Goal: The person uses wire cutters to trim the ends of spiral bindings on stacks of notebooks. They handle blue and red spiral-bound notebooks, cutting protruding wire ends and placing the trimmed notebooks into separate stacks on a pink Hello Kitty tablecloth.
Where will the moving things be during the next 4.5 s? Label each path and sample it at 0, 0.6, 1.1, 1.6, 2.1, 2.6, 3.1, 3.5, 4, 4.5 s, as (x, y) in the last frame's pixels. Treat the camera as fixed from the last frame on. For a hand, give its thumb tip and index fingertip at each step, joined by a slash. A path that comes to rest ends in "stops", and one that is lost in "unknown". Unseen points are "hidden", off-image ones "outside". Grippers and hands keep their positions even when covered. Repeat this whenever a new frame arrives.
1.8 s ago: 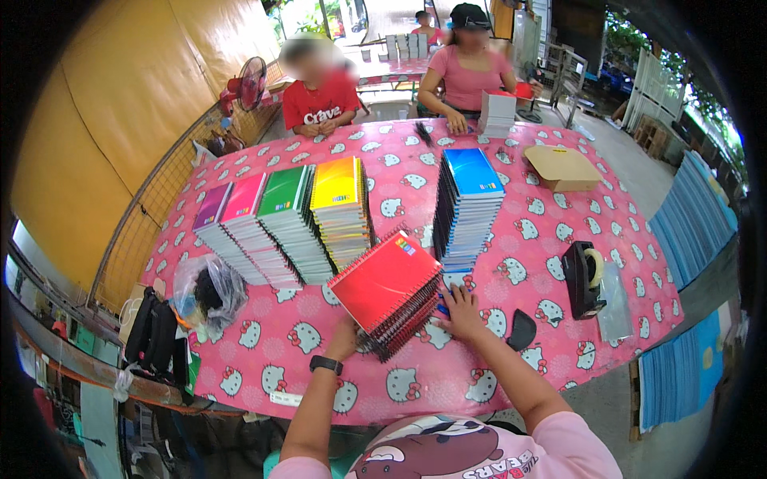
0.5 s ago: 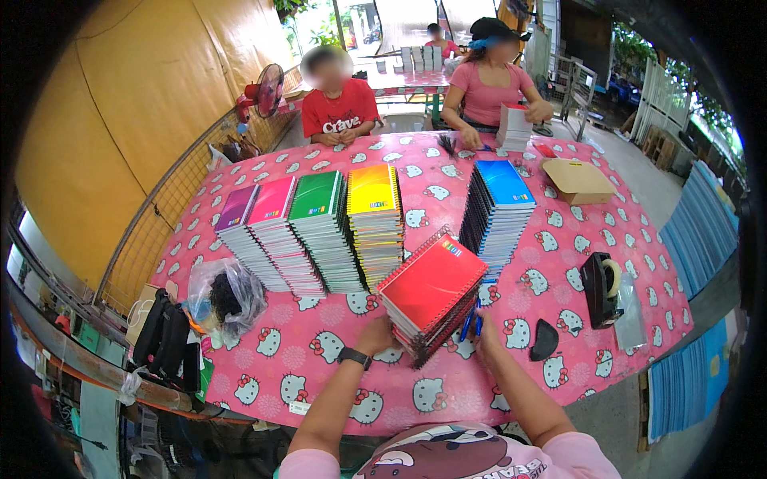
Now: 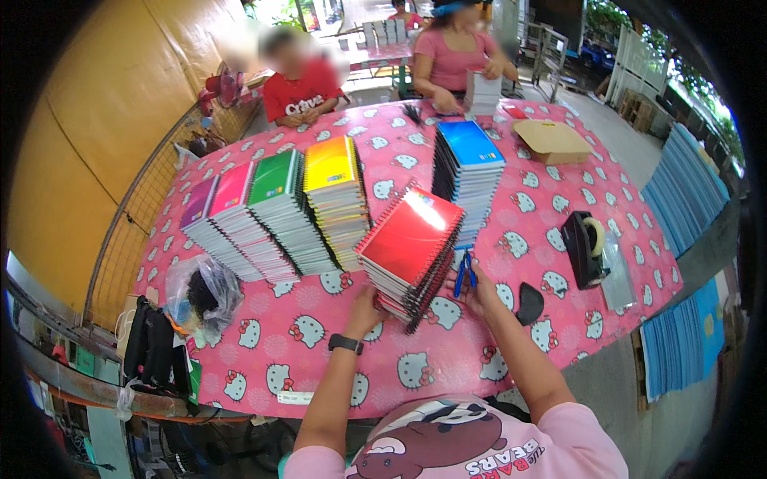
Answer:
blue-handled wire cutters: (465, 273) (453, 299) (436, 296) (436, 296) (423, 300) (424, 303) (435, 302) (423, 304) (430, 302) (434, 306)
small bunch of black wire clippings: hidden hidden hidden hidden hidden hidden (370, 308) (381, 313) stops
left hand: (389, 316)/(378, 289) (415, 306)/(398, 285) (402, 298)/(392, 285) (392, 300)/(378, 287) (389, 299)/(376, 289) (391, 303)/(377, 295) (360, 301)/(367, 296) (401, 301)/(387, 303) (403, 310)/(389, 305) (398, 311)/(388, 307)
right hand: (474, 261)/(459, 269) (459, 316)/(458, 288) (448, 312)/(450, 278) (447, 309)/(455, 286) (436, 318)/(446, 299) (438, 318)/(447, 300) (444, 314)/(453, 290) (436, 318)/(445, 301) (444, 316)/(449, 289) (446, 320)/(450, 291)

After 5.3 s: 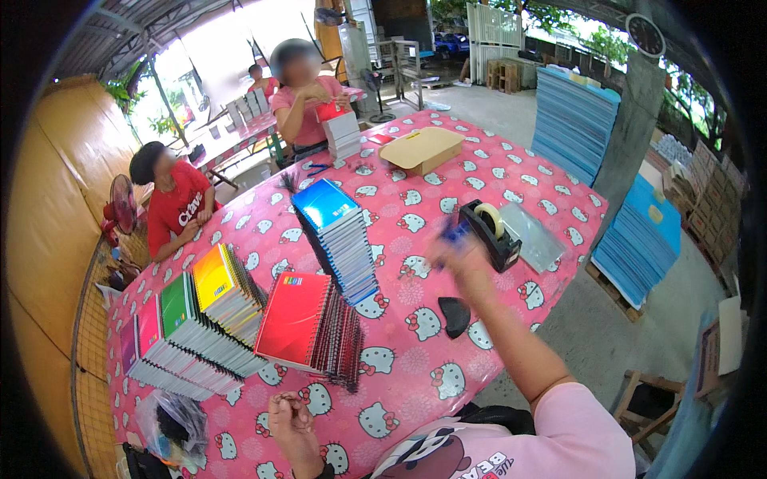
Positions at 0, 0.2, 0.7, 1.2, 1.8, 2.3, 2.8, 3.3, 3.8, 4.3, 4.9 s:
blue-handled wire cutters: (453, 232) (507, 209) (432, 346) (430, 343) (431, 343) (428, 340) (433, 342) (428, 341) (425, 346) (416, 346) (396, 351)
small bunch of black wire clippings: (294, 412) (292, 419) (256, 448) hidden hidden hidden hidden hidden hidden hidden hidden
left hand: (286, 401)/(289, 392) (272, 413)/(278, 402) (243, 450)/(244, 444) (142, 449)/(136, 445) (215, 465)/(204, 467) (188, 451)/(177, 449) (185, 454)/(172, 458) (224, 439)/(219, 435) (343, 391)/(320, 380) (327, 371)/(320, 377) (328, 370)/(318, 375)
right hand: (435, 257)/(434, 248) (492, 214)/(484, 213) (429, 352)/(426, 358) (431, 347)/(426, 352) (430, 347)/(427, 350) (431, 345)/(427, 350) (432, 346)/(428, 351) (430, 348)/(423, 351) (423, 356)/(411, 353) (412, 360)/(405, 358) (400, 363)/(395, 347)

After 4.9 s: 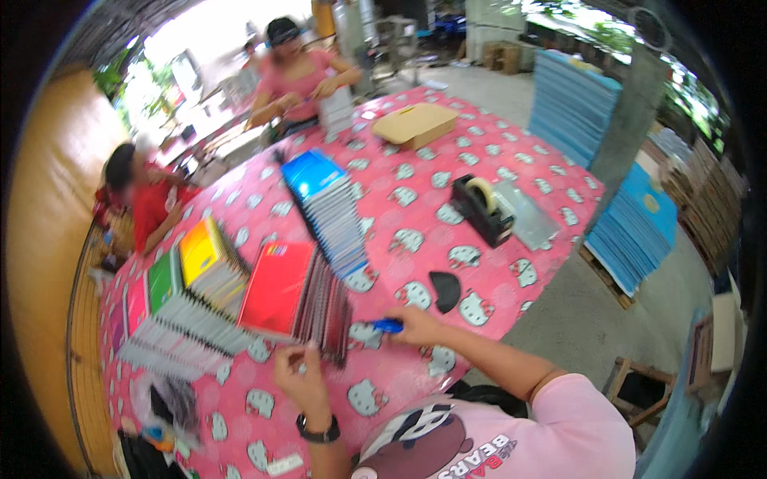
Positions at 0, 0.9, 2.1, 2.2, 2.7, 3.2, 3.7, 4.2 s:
blue-handled wire cutters: (383, 326) (348, 331) (398, 335) (396, 333) (391, 336) (394, 334) stops
left hand: (313, 346)/(303, 351) (325, 350)/(312, 348) (327, 354)/(314, 356) (328, 353)/(314, 356) (321, 357)/(309, 361) (323, 356)/(309, 356) stops
right hand: (388, 338)/(383, 322) (368, 341)/(353, 313) (406, 343)/(398, 324) stops

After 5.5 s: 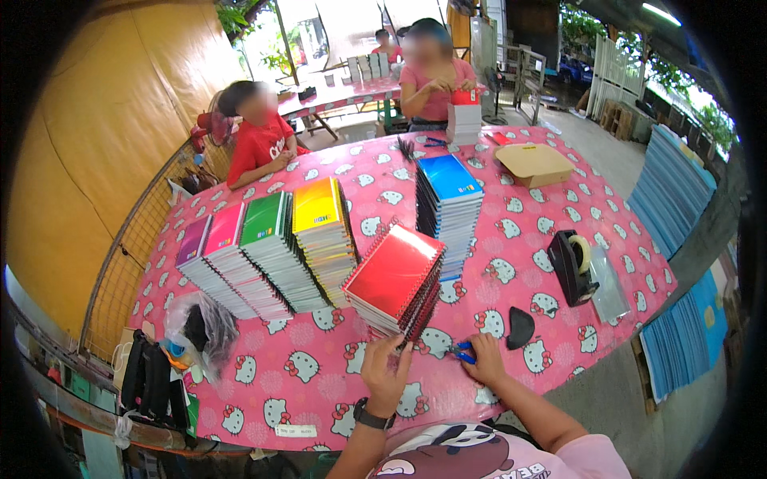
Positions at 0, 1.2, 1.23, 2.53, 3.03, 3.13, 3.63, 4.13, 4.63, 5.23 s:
blue-handled wire cutters: (463, 352) (436, 334) (439, 334) (435, 337) stops
small bunch of black wire clippings: hidden hidden hidden (372, 348) (390, 351) (388, 352) (388, 352) (378, 350) (388, 354) (391, 357)
left hand: (407, 346)/(400, 337) (404, 346)/(395, 336) (404, 345)/(395, 336) (389, 343)/(377, 333) (405, 346)/(394, 334) (405, 346)/(394, 336) (407, 348)/(395, 338) (393, 344)/(380, 333) (409, 347)/(398, 342) (410, 347)/(399, 342)
right hand: (465, 360)/(469, 341) (444, 349)/(447, 330) (445, 347)/(448, 328) (445, 349)/(445, 324) (443, 350)/(443, 332) (444, 352)/(444, 334) (443, 353)/(442, 332) (446, 350)/(446, 330) stops

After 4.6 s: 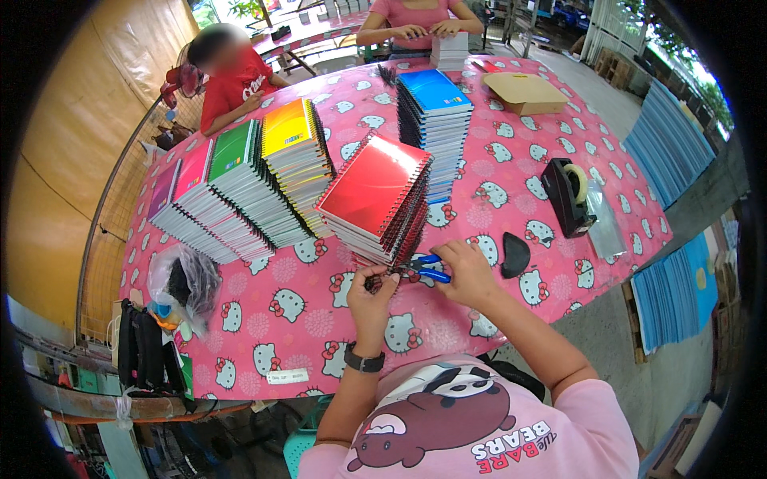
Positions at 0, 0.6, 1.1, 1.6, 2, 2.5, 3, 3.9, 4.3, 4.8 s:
blue-handled wire cutters: (423, 266) (423, 265) (420, 269) (419, 271) (426, 269) (421, 272) (427, 273) (460, 274) (464, 269) (473, 261)
small bunch of black wire clippings: (373, 284) (376, 287) (377, 285) (377, 286) (376, 287) (379, 297) (375, 286) (349, 302) (323, 317) (180, 304)
left hand: (394, 275)/(383, 269) (396, 275)/(384, 270) (395, 274)/(384, 270) (394, 274)/(383, 270) (392, 275)/(383, 271) (389, 281)/(375, 271) (394, 277)/(382, 272) (332, 293)/(340, 290) (308, 305)/(315, 307) (170, 306)/(175, 303)
right hand: (436, 282)/(434, 253) (438, 277)/(437, 254) (437, 283)/(434, 254) (434, 279)/(433, 258) (437, 283)/(435, 262) (435, 286)/(433, 262) (439, 283)/(437, 261) (460, 280)/(466, 265) (458, 276)/(470, 262) (464, 267)/(477, 255)

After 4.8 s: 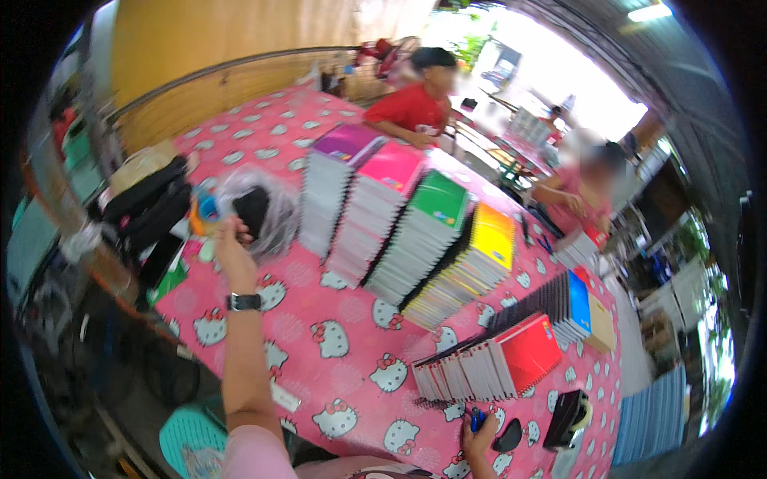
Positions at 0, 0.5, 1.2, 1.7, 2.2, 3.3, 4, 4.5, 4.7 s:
blue-handled wire cutters: (476, 419) (467, 435) hidden hidden hidden hidden (464, 437) stops
left hand: (228, 221)/(235, 223) (261, 199)/(254, 185) (262, 204)/(256, 190) (259, 200)/(250, 199) (258, 203)/(249, 190) (259, 200)/(250, 193) (267, 208)/(252, 195) (266, 200)/(252, 194) (269, 208)/(251, 195)
right hand: (466, 419)/(482, 417) (456, 431)/(473, 422) (453, 439)/(465, 428) (455, 432)/(472, 422) (453, 438)/(464, 427) (454, 433)/(471, 423) stops

